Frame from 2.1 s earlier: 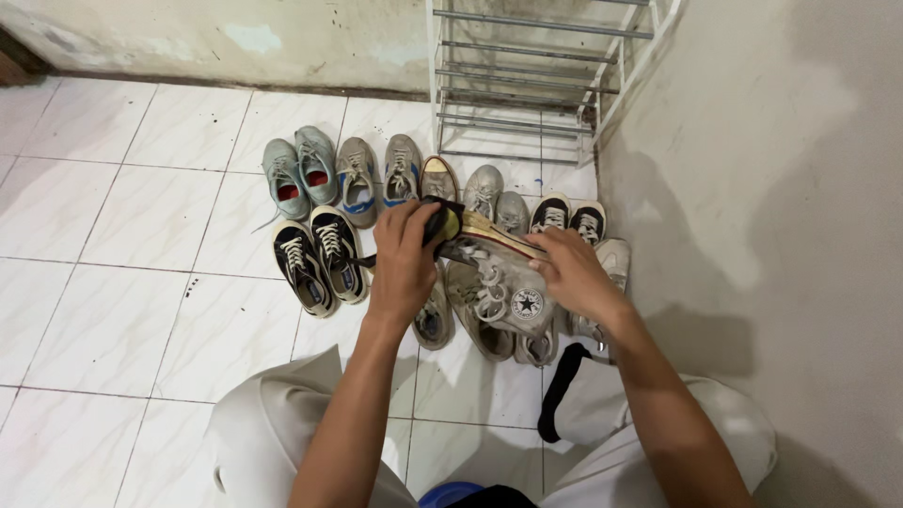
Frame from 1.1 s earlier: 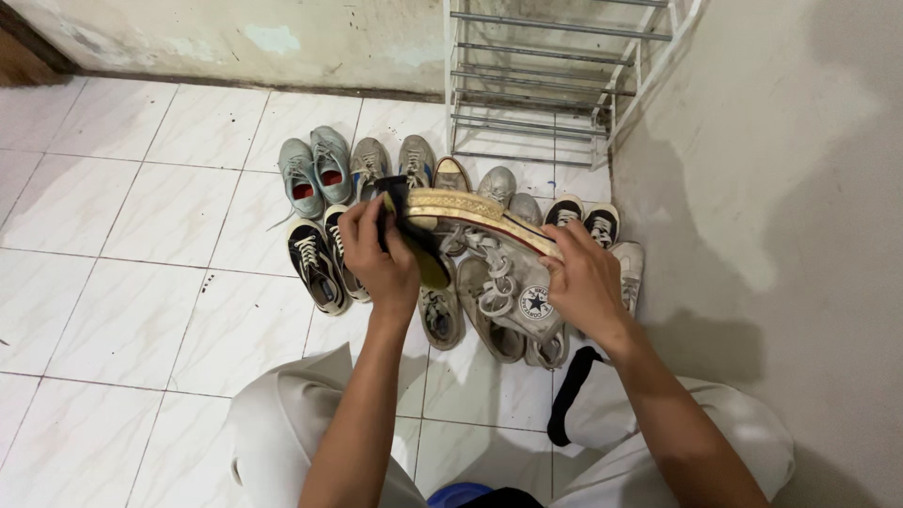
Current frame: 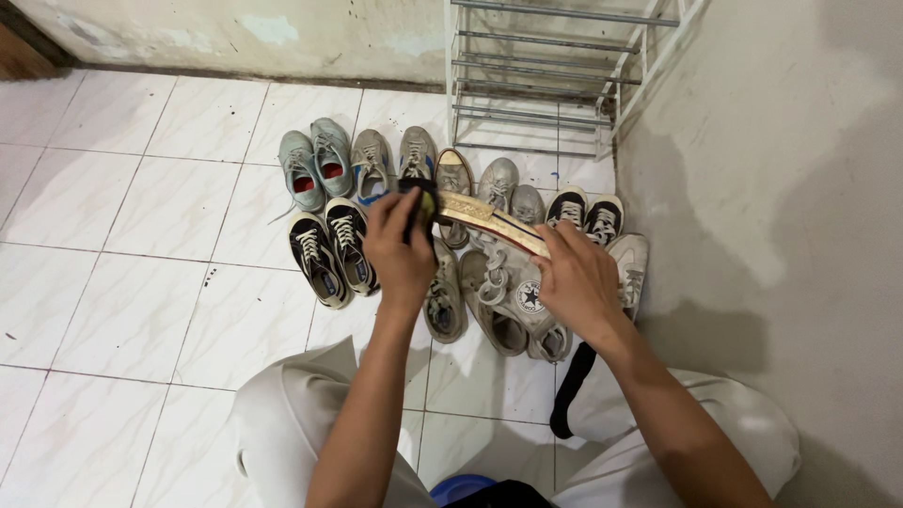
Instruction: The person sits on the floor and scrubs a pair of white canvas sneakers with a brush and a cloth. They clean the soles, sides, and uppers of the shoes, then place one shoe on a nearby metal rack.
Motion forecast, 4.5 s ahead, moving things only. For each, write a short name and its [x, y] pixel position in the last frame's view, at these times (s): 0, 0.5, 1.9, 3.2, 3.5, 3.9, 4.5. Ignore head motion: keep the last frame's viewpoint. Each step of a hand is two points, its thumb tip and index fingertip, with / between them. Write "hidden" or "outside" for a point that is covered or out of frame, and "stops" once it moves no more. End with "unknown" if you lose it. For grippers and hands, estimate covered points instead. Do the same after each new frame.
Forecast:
off-white Converse high-top sneaker: [508, 261] [508, 252] [514, 266] [509, 270] [505, 257] [534, 208] [503, 235]
dark grey and olive cloth: [420, 209] [511, 240] [419, 244] [464, 225] [489, 230] [481, 244] [446, 221]
left hand: [416, 217]/[416, 189] [508, 272]/[519, 235] [403, 223]/[399, 200] [466, 253]/[469, 223] [487, 253]/[489, 228] [480, 258]/[468, 241] [465, 247]/[436, 222]
right hand: [539, 260]/[538, 229] [540, 262]/[559, 239] [543, 257]/[574, 237] [531, 263]/[560, 245] [540, 253]/[565, 241] [561, 235]/[576, 224] [519, 257]/[526, 236]

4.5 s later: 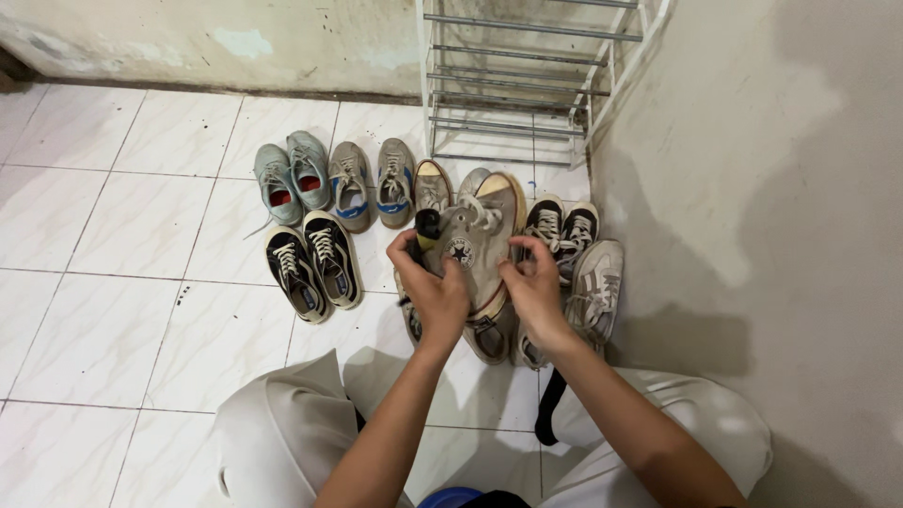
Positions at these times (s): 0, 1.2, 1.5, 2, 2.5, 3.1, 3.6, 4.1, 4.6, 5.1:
off-white Converse high-top sneaker: [484, 243] [473, 213] [471, 217] [466, 213] [477, 225] [466, 216] [469, 225] [460, 224] [475, 216] [475, 212]
dark grey and olive cloth: [426, 230] [358, 245] [410, 225] [490, 249] [428, 235] [492, 245] [410, 239] [486, 249] [422, 218] [403, 264]
left hand: [446, 255]/[416, 231] [334, 226]/[323, 214] [405, 240]/[394, 213] [497, 277]/[498, 244] [429, 256]/[428, 226] [496, 275]/[503, 241] [409, 239]/[402, 221] [492, 277]/[493, 243] [424, 239]/[427, 210] [453, 251]/[459, 218]
right hand: [501, 263]/[507, 243] [536, 260]/[530, 233] [527, 271]/[525, 240] [531, 277]/[523, 241] [532, 275]/[524, 246] [531, 277]/[524, 244] [535, 278]/[521, 246] [528, 277]/[517, 245] [532, 273]/[523, 240] [530, 270]/[524, 239]

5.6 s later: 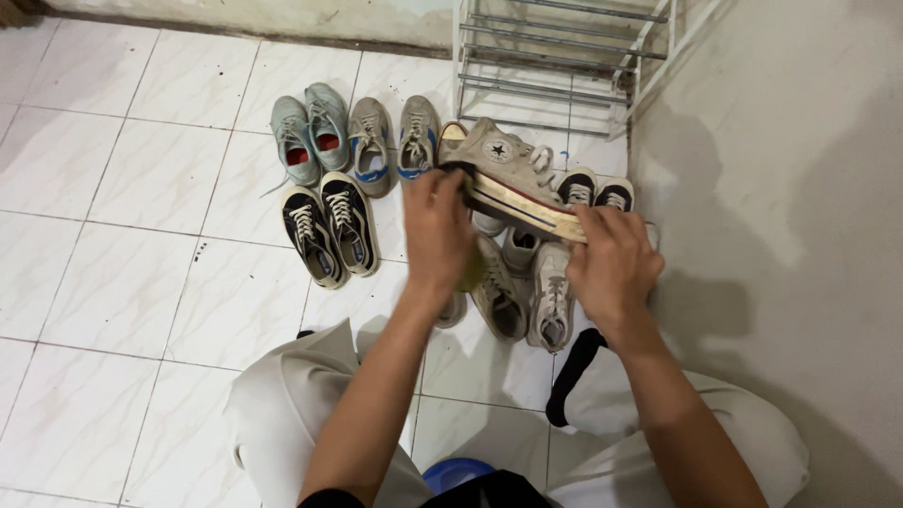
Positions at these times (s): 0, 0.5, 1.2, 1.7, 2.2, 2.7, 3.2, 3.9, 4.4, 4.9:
off-white Converse high-top sneaker: [514, 181] [510, 180] [515, 184] [495, 186] [505, 190] [493, 189] [502, 190] [502, 189] [505, 188] [496, 194]
dark grey and olive cloth: [460, 188] [497, 198] [443, 176] [531, 220] [437, 188] [528, 221] [429, 187] [499, 240] [439, 198] [517, 217]
left hand: [457, 201]/[461, 174] [502, 225]/[508, 196] [443, 186]/[439, 165] [529, 257]/[540, 220] [433, 194]/[431, 172] [532, 258]/[537, 223] [422, 194]/[418, 174] [492, 243]/[497, 206] [450, 221]/[452, 190] [516, 251]/[527, 216]
right hand: [579, 246]/[577, 207] [574, 251]/[570, 214] [578, 244]/[577, 211] [561, 253]/[556, 218] [568, 253]/[566, 213] [561, 258]/[558, 222] [565, 253]/[556, 221] [567, 252]/[556, 223] [573, 238]/[562, 220] [564, 255]/[552, 226]

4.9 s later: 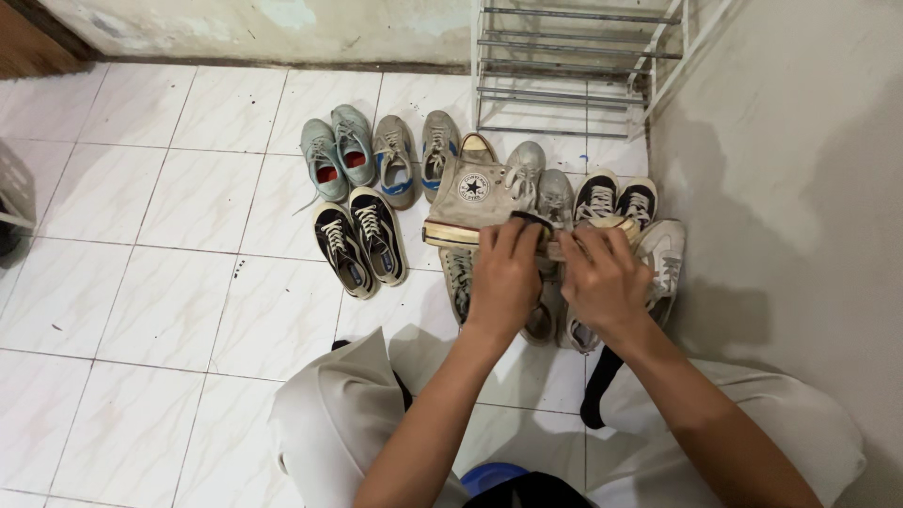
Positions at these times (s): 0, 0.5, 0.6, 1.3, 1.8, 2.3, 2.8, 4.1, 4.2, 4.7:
dark grey and olive cloth: [528, 226] [419, 212] [406, 247] [417, 251] [464, 263] [473, 266] [428, 261] [517, 254] [495, 263] [442, 269]
left hand: [528, 259]/[537, 224] [422, 224]/[420, 203] [453, 238]/[452, 208] [459, 240]/[457, 209] [448, 229]/[441, 208] [452, 236]/[445, 211] [484, 247]/[487, 214] [511, 261]/[515, 233] [482, 253]/[485, 226] [497, 259]/[502, 232]

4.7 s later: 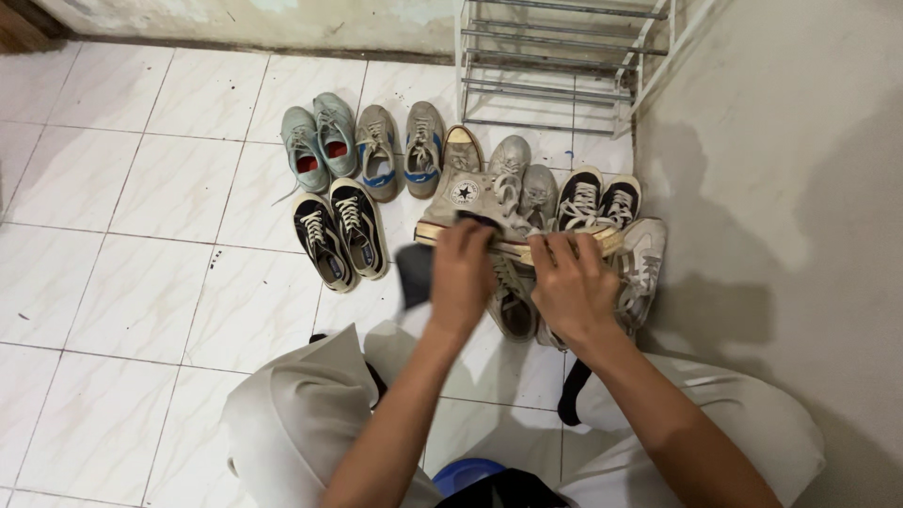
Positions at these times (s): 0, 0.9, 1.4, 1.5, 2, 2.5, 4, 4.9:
off-white Converse high-top sneaker: [494, 212] [484, 195] [482, 203] [489, 204] [510, 224] [512, 235] [523, 251] [499, 218]
dark grey and olive cloth: [426, 265] [437, 246] [407, 229] [408, 228] [424, 235] [428, 240] [489, 242] [444, 246]
left hand: [483, 256]/[488, 229] [424, 208]/[389, 200] [435, 212]/[397, 192] [439, 214]/[402, 191] [460, 226]/[429, 194] [461, 236]/[431, 199] [478, 267]/[488, 230] [436, 225]/[410, 222]
right hand: [557, 264]/[537, 237] [551, 248]/[538, 229] [529, 271]/[538, 240] [534, 253]/[549, 229] [523, 238]/[526, 220] [527, 232]/[534, 210] [531, 233]/[548, 251] [533, 298]/[547, 204]

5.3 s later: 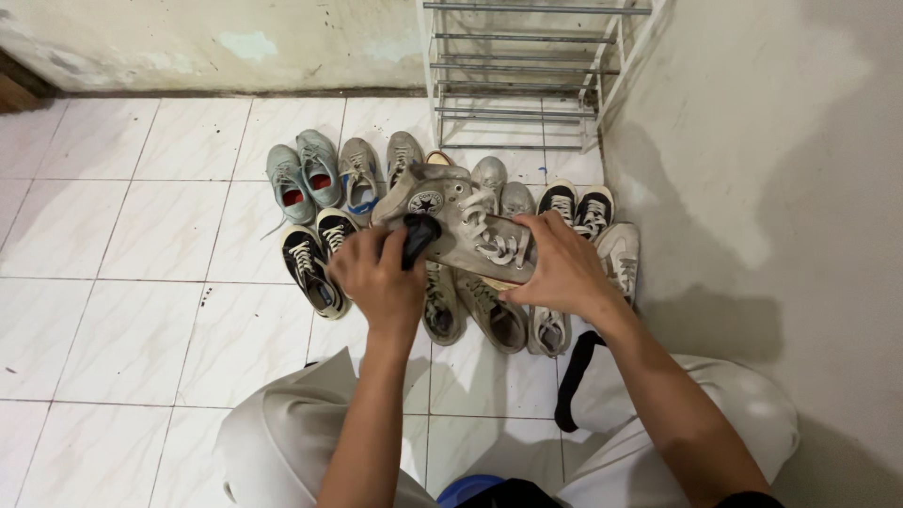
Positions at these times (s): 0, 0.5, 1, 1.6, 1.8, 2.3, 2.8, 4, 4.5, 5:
dark grey and olive cloth: [419, 236] [449, 233] [413, 227] [508, 257] [458, 245] [427, 286] [433, 243] [381, 267] [496, 261] [421, 242]
left hand: [419, 253]/[402, 232] [456, 251]/[443, 228] [426, 241]/[410, 223] [504, 283]/[506, 259] [446, 272]/[451, 243] [487, 280]/[489, 256] [419, 263]/[429, 240] [432, 266]/[441, 240] [482, 282]/[495, 260] [414, 260]/[419, 237]
right hand: [507, 299]/[520, 217] [505, 289]/[524, 211] [507, 291]/[521, 214] [521, 281]/[518, 214] [508, 288]/[521, 217] [512, 290]/[514, 218] [517, 291]/[521, 214] [519, 291]/[527, 214] [518, 295]/[517, 221] [514, 297]/[520, 222]

